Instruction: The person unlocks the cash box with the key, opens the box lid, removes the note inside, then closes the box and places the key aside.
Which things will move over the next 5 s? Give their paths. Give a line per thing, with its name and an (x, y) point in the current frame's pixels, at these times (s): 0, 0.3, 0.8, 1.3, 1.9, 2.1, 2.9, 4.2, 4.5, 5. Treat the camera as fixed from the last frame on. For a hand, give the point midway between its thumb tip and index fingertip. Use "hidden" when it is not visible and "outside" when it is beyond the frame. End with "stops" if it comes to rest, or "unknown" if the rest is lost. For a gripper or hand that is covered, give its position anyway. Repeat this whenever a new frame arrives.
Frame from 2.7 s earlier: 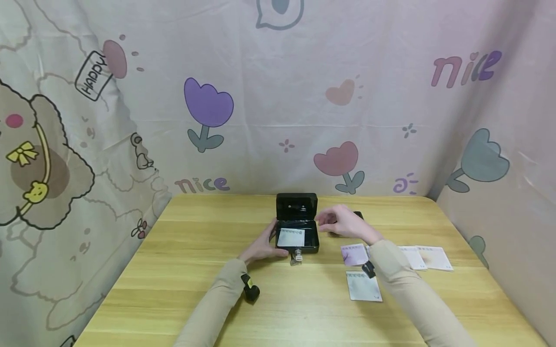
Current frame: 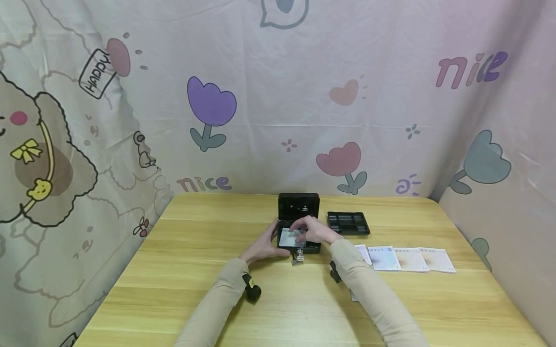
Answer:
pale green banknote: (293, 238) (293, 238) (293, 237) (294, 236) (297, 232) (300, 231) (326, 251) (379, 279) (387, 284) (395, 286)
right hand: (287, 239) (286, 239) (285, 232) (283, 230) (289, 223) (293, 222) (319, 240) (375, 268) (381, 272) (387, 276)

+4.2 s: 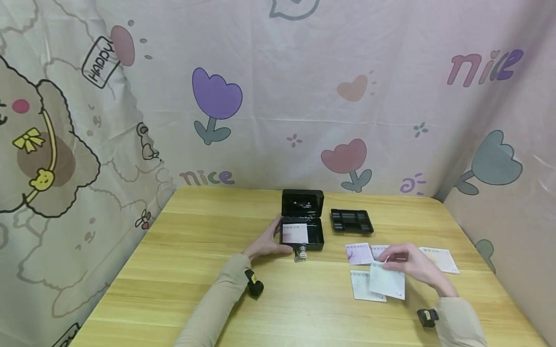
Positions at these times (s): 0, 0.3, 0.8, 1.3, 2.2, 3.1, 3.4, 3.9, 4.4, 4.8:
pale green banknote: (387, 280) (395, 285) (403, 288) (403, 289) (403, 292) (415, 298) stops
right hand: (379, 267) (385, 271) (391, 276) (389, 278) (388, 275) (372, 252) (356, 245) (324, 237) (304, 231) (295, 228)

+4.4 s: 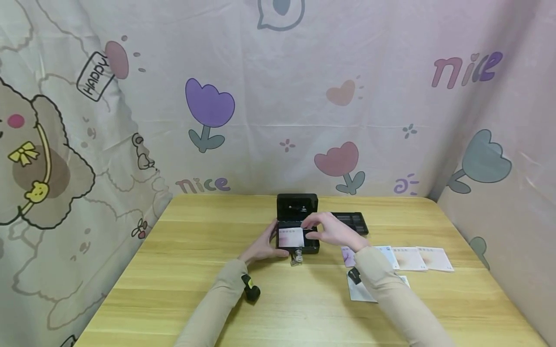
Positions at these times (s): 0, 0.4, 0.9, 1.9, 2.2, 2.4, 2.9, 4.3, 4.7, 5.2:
pink banknote: (291, 237) (291, 237) (291, 237) (291, 238) (290, 239) (290, 239) (291, 238) (293, 235) (301, 233) (319, 237)
right hand: (299, 234) (290, 231) (287, 232) (283, 237) (284, 239) (283, 239) (282, 238) (282, 227) (290, 222) (309, 226)

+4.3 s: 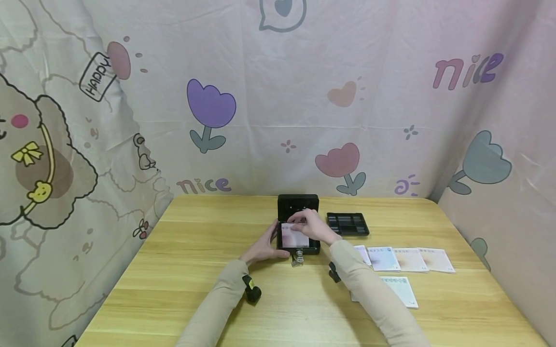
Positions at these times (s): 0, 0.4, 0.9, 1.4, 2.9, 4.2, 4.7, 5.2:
pink banknote: (295, 235) (302, 233) (320, 237) (347, 252) (433, 280) (437, 294) stops
right hand: (283, 227) (291, 222) (310, 226) (334, 240) (425, 270) (423, 272) (414, 256) (390, 244)

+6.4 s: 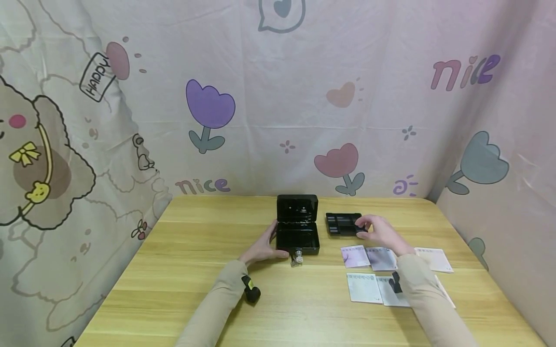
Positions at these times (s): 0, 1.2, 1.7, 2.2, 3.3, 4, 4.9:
black coin tray: (346, 225) (345, 224) (345, 224) (345, 224) (346, 224) (338, 224) (305, 233)
right hand: (354, 231) (343, 226) (341, 226) (341, 227) (346, 227) (337, 229) (306, 236)

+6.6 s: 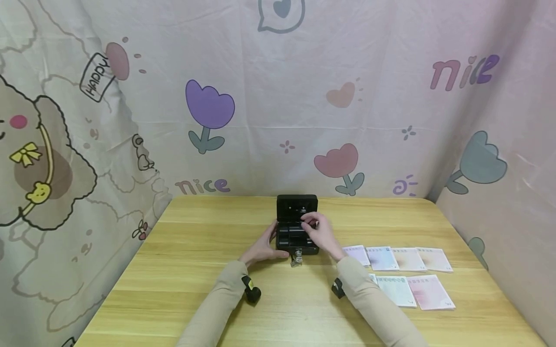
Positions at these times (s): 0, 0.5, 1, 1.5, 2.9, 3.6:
left hand: (277, 238) (279, 229) (275, 215) (271, 216) unknown
right hand: (297, 224) (315, 205) (316, 205) (317, 209) (316, 234) (316, 239)

